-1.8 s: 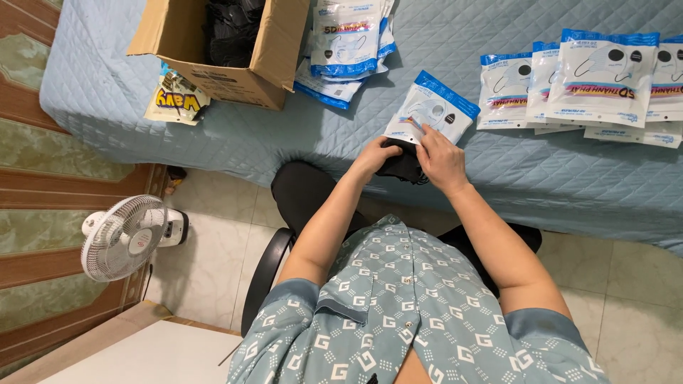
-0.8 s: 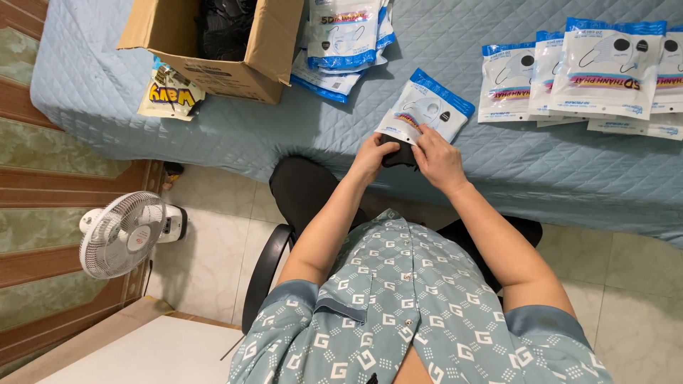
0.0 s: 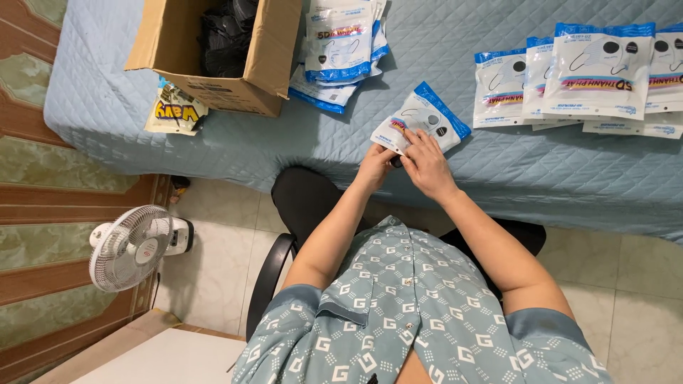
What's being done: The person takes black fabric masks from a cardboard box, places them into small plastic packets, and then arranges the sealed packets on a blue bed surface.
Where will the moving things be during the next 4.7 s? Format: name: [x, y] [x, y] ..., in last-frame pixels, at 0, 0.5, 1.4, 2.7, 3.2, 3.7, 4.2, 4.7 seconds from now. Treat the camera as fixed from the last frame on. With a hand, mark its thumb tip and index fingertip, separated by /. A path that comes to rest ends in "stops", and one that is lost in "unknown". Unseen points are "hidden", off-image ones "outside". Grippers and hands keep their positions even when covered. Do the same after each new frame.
white and blue mask packet: [420, 122] [419, 125] [415, 128] [415, 134] [420, 137] [426, 113] [438, 124] [439, 128]
left hand: [399, 149]/[399, 137] [395, 142]/[396, 142] [391, 146]/[393, 143] [376, 136]/[364, 133] [383, 139]/[380, 142] [396, 134]/[392, 130] [429, 153]/[420, 140] [437, 156]/[431, 144]
right hand: [399, 157]/[407, 157] [398, 157]/[406, 157] [395, 160]/[403, 158] [408, 175]/[394, 156] [421, 167]/[402, 160] [435, 148]/[444, 132] [452, 143]/[456, 137] [456, 140]/[461, 140]

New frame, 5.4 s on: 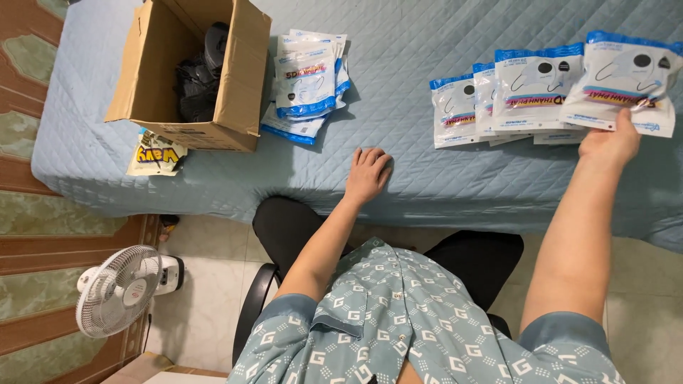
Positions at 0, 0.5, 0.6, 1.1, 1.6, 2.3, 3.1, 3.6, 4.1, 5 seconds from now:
white and blue mask packet: [626, 83] [588, 85] [590, 85] [592, 82] [592, 82] [592, 82] [599, 71] [598, 83] [567, 98] [567, 98]
left hand: [388, 169]/[389, 157] [389, 169]/[389, 156] [389, 169]/[389, 156] [390, 169]/[390, 156] [390, 170]/[389, 157] [390, 173]/[391, 161] [390, 172]/[391, 160] [387, 172]/[387, 160] [386, 172]/[387, 160] [326, 203]/[332, 191]
right hand: [627, 111]/[630, 101] [596, 108]/[600, 106] [603, 108]/[607, 106] [482, 149]/[521, 117] [487, 143]/[497, 103] [506, 130]/[497, 93] [576, 97]/[588, 49] [586, 129]/[584, 93] [528, 126]/[534, 85] [390, 153]/[392, 131]

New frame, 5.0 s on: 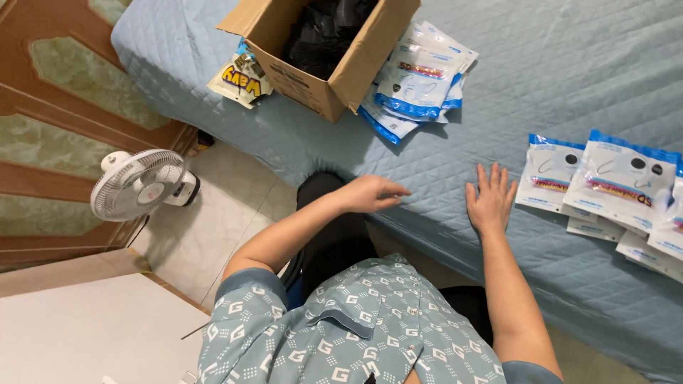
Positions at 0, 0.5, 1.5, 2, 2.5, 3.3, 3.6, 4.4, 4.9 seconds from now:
thick bundle of black masks: [354, 11] [354, 11] [369, 19] outside [390, 42] [435, 143] [494, 193] [485, 200] [486, 200]
left hand: [396, 203]/[406, 194] [329, 2]/outside [363, 41]/[353, 35] [355, 1]/[347, 5] unknown
right hand: [467, 184]/[479, 165] [475, 188]/[488, 168] [475, 186]/[485, 167] [474, 183]/[485, 165] [473, 180]/[483, 164] [500, 186]/[484, 185] [538, 193]/[482, 184] [494, 207]/[498, 190] [491, 204]/[496, 192]

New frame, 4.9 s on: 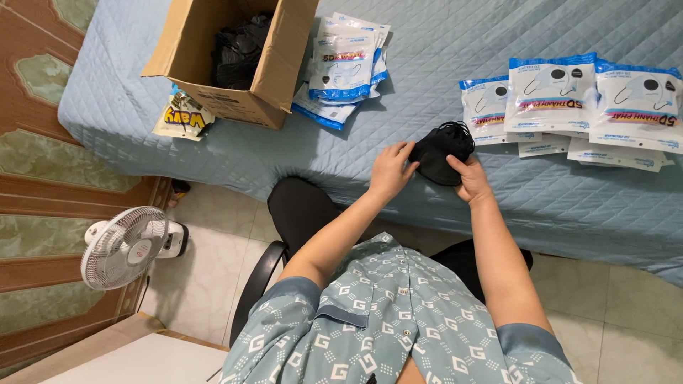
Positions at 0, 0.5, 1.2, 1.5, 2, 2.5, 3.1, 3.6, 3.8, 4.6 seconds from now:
thick bundle of black masks: [442, 155] [442, 155] [459, 150] [456, 150] [451, 152] [447, 153] [444, 151] stops
left hand: [417, 162]/[413, 142] [415, 157]/[411, 155] [377, 143]/[375, 140] [381, 151]/[375, 140] [418, 164]/[413, 136] [417, 165]/[412, 136] [401, 148]/[403, 129] [415, 149]/[408, 127] [412, 151]/[410, 131] [412, 152]/[410, 144]
right hand: [450, 158]/[451, 146] [449, 158]/[450, 145] [472, 148]/[467, 140] [470, 149]/[465, 139] [468, 149]/[454, 143] [467, 150]/[449, 148] [457, 158]/[450, 144] [449, 161]/[449, 142] stops

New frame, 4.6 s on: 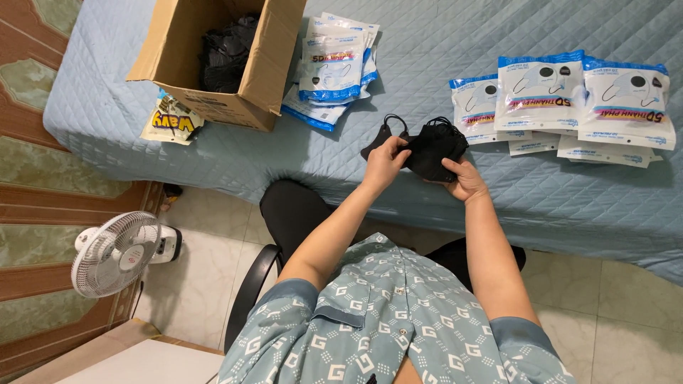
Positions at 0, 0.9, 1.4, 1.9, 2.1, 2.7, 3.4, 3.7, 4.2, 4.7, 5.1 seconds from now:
thick bundle of black masks: [437, 151] [438, 150] [451, 145] [450, 146] [447, 148] [444, 148] stops
single black mask: hidden [412, 140] [377, 113] [392, 141] [392, 143] [397, 142] stops
left hand: [407, 151]/[405, 143] [390, 138]/[395, 132] [354, 121]/[351, 113] [371, 147]/[369, 139] [370, 149]/[368, 140] [391, 172]/[378, 132] [391, 170]/[374, 131] [390, 170]/[374, 132] [390, 169]/[375, 134] [389, 158]/[371, 126] [414, 148]/[402, 120]
right hand: [443, 160]/[443, 142] [443, 164]/[444, 144] [457, 157]/[461, 140] [457, 159]/[460, 143] [455, 160]/[458, 143] [453, 161]/[453, 142] [452, 161]/[453, 142] [452, 161]/[453, 142] [451, 161]/[452, 142] stops

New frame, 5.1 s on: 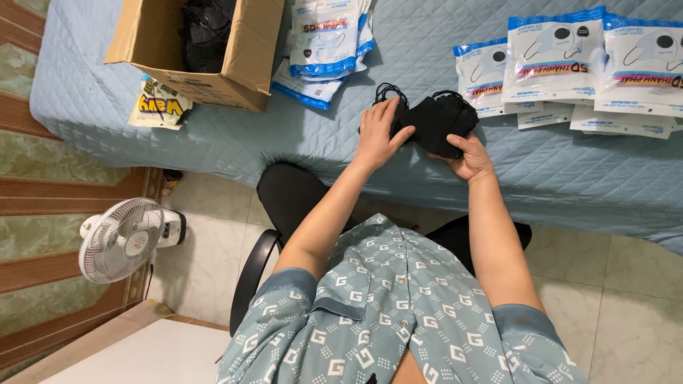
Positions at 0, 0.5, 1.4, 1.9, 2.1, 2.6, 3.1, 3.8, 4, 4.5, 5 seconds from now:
single black mask: hidden hidden [424, 126] [370, 70] [385, 103] [390, 123] stops
left hand: [412, 127]/[399, 96] [413, 130]/[406, 114] [402, 127]/[398, 128] [347, 92]/[347, 85] [359, 109]/[359, 103] [367, 126]/[367, 117] [377, 130]/[368, 106] [386, 146]/[371, 105] stops
right hand: [448, 139]/[450, 117] [449, 139]/[451, 117] [449, 138]/[452, 116] [452, 136]/[455, 116] [455, 135]/[458, 115] [457, 135]/[460, 115] [453, 136]/[455, 116] [454, 133]/[456, 113] [455, 131]/[456, 113] [459, 130]/[451, 117] [454, 133]/[453, 115]

